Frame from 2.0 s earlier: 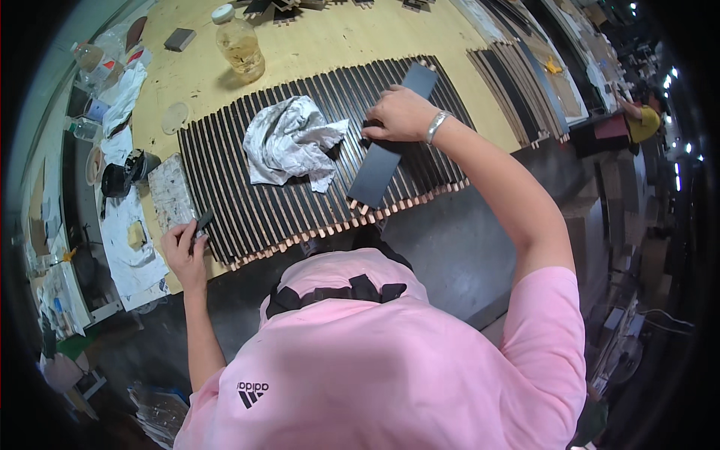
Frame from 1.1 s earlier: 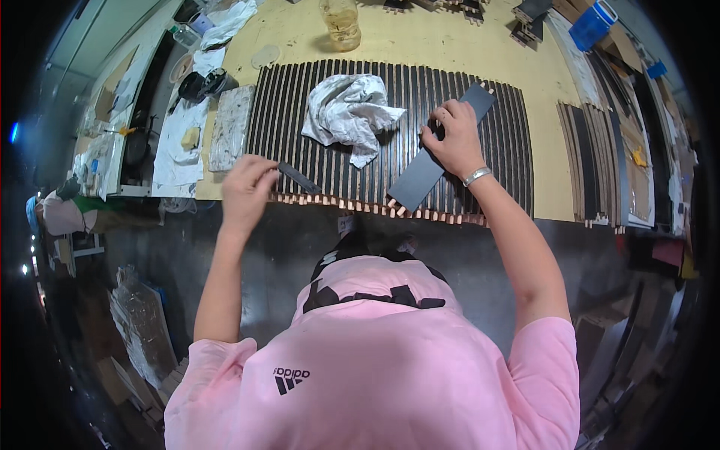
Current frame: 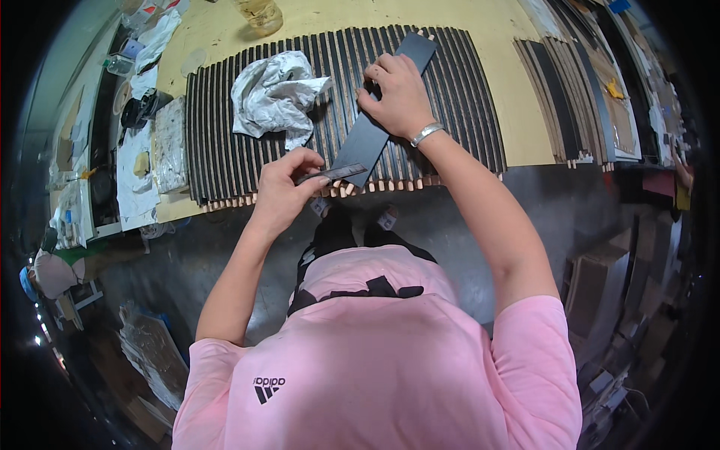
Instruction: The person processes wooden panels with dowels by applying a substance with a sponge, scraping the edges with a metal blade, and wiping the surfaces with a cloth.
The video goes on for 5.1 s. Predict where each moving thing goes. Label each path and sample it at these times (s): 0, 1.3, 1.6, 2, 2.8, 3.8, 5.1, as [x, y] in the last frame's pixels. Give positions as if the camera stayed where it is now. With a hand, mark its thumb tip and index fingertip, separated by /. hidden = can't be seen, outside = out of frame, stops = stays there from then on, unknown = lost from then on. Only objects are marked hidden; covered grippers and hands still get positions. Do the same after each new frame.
black wooden panel with dowels: [385, 110] [386, 111] [385, 111] [388, 109] [385, 112] [391, 108] [543, 78]
thin metal blade: [335, 173] [344, 179] [349, 178] [352, 178] [165, 154] [165, 161] [165, 161]
stained white cloth: [277, 96] [277, 96] [277, 96] [277, 96] [277, 96] [285, 105] [336, 109]
left hand: [323, 180]/[319, 166] [334, 178]/[338, 169] [338, 178]/[342, 170] [343, 177]/[347, 169] [162, 163]/[161, 155] [268, 110]/[273, 75] [319, 108]/[338, 93]
right hand: [362, 91]/[369, 78] [362, 91]/[369, 78] [362, 90]/[368, 78] [364, 90]/[371, 79] [367, 92]/[375, 82] [389, 109]/[408, 82] [532, 99]/[540, 80]

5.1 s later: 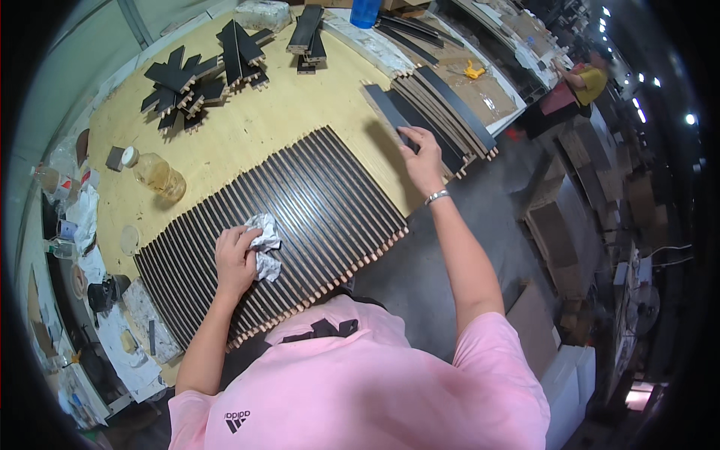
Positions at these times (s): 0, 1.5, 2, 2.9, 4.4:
black wooden panel with dowels: [370, 175] [348, 200] [344, 200] [326, 242] [343, 210]
stained white cloth: [262, 245] [317, 181] [326, 232] [233, 153] [263, 244]
left hand: [249, 250]/[258, 233] [292, 198]/[303, 167] [297, 260]/[318, 240] [222, 153]/[230, 133] [265, 228]/[253, 201]
right hand: [403, 148]/[402, 129] [365, 170]/[332, 171] [362, 171]/[329, 183] [347, 232]/[307, 253] [350, 188]/[325, 186]

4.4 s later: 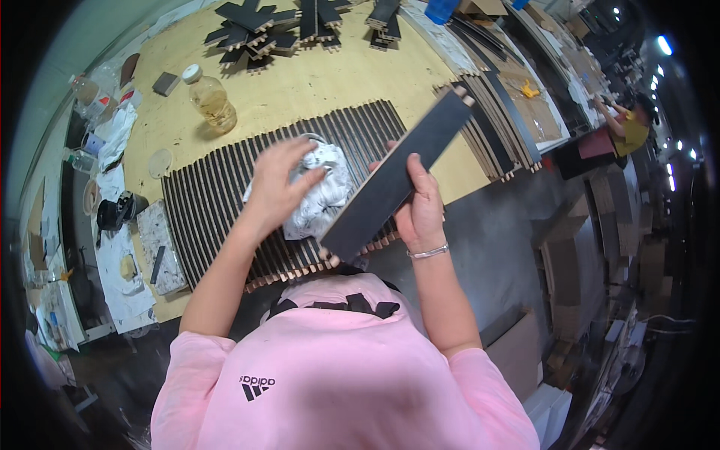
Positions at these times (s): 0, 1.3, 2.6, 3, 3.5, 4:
black wooden panel with dowels: [394, 178] [319, 218] [369, 212] [387, 191] [412, 163] [429, 151]
stained white cloth: [312, 189] [293, 182] stops
yellow sponge: [127, 267] [130, 263] [295, 147] [355, 168] [381, 189] [373, 255]
left hand: [318, 173]/[311, 145] [136, 267]/[122, 268] [304, 177]/[310, 140] [349, 204]/[362, 166] [369, 225]/[391, 192] [361, 276]/[387, 254]
right hand: [415, 154]/[388, 147] [335, 223]/[334, 233] [384, 231]/[381, 234] [398, 206]/[398, 219] [423, 164]/[412, 171] [443, 152]/[431, 154]

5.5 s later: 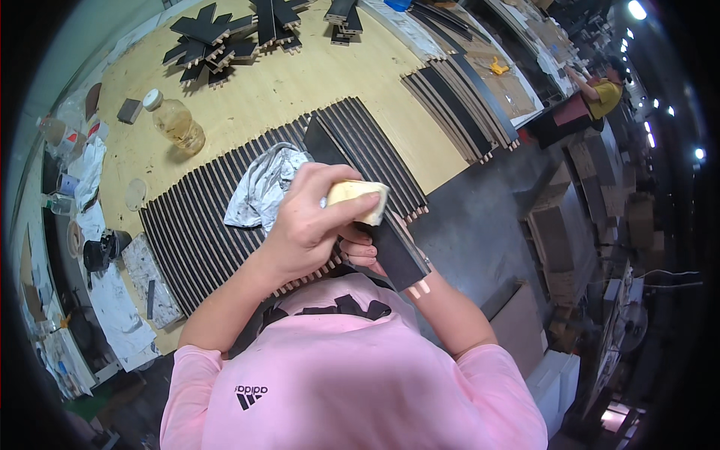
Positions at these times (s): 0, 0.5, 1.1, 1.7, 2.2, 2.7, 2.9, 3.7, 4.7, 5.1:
black wooden panel with dowels: [362, 205] [352, 208] [365, 218] [333, 173] [357, 165] [411, 145] [375, 165] [341, 207] [364, 198] [348, 226]
stained white cloth: [266, 187] [266, 187] [266, 187] [266, 187] [277, 186] [302, 254] [334, 206] [352, 195] [411, 265] [269, 113]
yellow sponge: [360, 201] [369, 239] [140, 197] [123, 304] stops
left hand: [358, 235]/[387, 210] [352, 250]/[380, 230] [147, 221]/[135, 201] [153, 248]/[141, 237] [268, 178]/[276, 153] [289, 233]/[304, 228] [326, 218]/[329, 168] [338, 206]/[325, 185] [374, 258]/[379, 252] [264, 131]/[258, 117]
right hand: [370, 204]/[351, 214] [356, 213]/[335, 230] [377, 224]/[357, 247] [348, 174]/[342, 178] [371, 166]/[362, 174] [423, 142]/[409, 156] [386, 156]/[372, 164] [356, 218]/[350, 211] [386, 217]/[366, 220] [351, 240]/[338, 261]

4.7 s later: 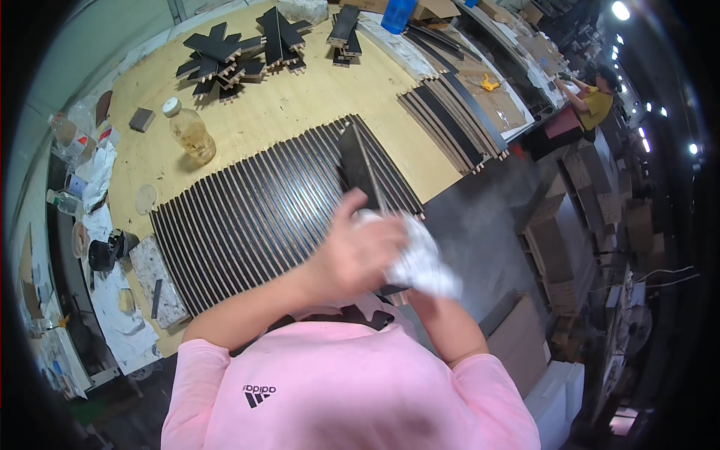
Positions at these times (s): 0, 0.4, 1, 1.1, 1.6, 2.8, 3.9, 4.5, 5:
black wooden panel with dowels: [370, 202] [355, 227] [381, 185] [380, 197] [364, 212] [423, 170] [316, 173] stops
stained white cloth: [414, 254] [289, 120] [334, 222] [330, 214] [372, 203] [315, 227] [255, 230] stops
left hand: [380, 253]/[385, 246] [282, 137]/[277, 124] [343, 216]/[337, 213] [328, 202]/[326, 199] [354, 188]/[356, 171] [303, 232]/[306, 212] [320, 177]/[322, 161] [328, 177]/[327, 162] [326, 172]/[326, 159]
right hand: [390, 220]/[372, 222] [358, 240]/[345, 259] [378, 195]/[367, 188] [391, 189]/[375, 186] [373, 193]/[355, 205] [448, 147]/[428, 152] [355, 279]/[324, 253] [356, 276]/[323, 249] [354, 272]/[322, 246]

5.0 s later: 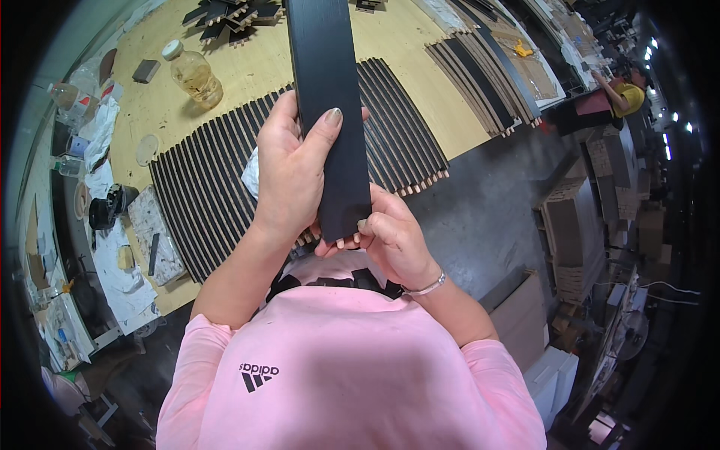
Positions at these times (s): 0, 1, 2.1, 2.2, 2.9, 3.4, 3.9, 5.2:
black wooden panel with dowels: [332, 112] [304, 111] [286, 106] [287, 106] [294, 110] [300, 115] [346, 132] [379, 185]
left hand: [339, 108]/[340, 94] [296, 98]/[308, 89] [289, 103]/[290, 92] [291, 103]/[291, 92] [301, 110]/[299, 98] [302, 116]/[305, 106] [350, 169]/[346, 148] [350, 217]/[358, 199]
right hand: [366, 229]/[331, 197] [344, 215]/[334, 213] [343, 205]/[344, 209] [345, 205]/[344, 208] [350, 216]/[357, 226] [367, 210]/[364, 206] [395, 194]/[391, 191] [455, 147]/[453, 126]

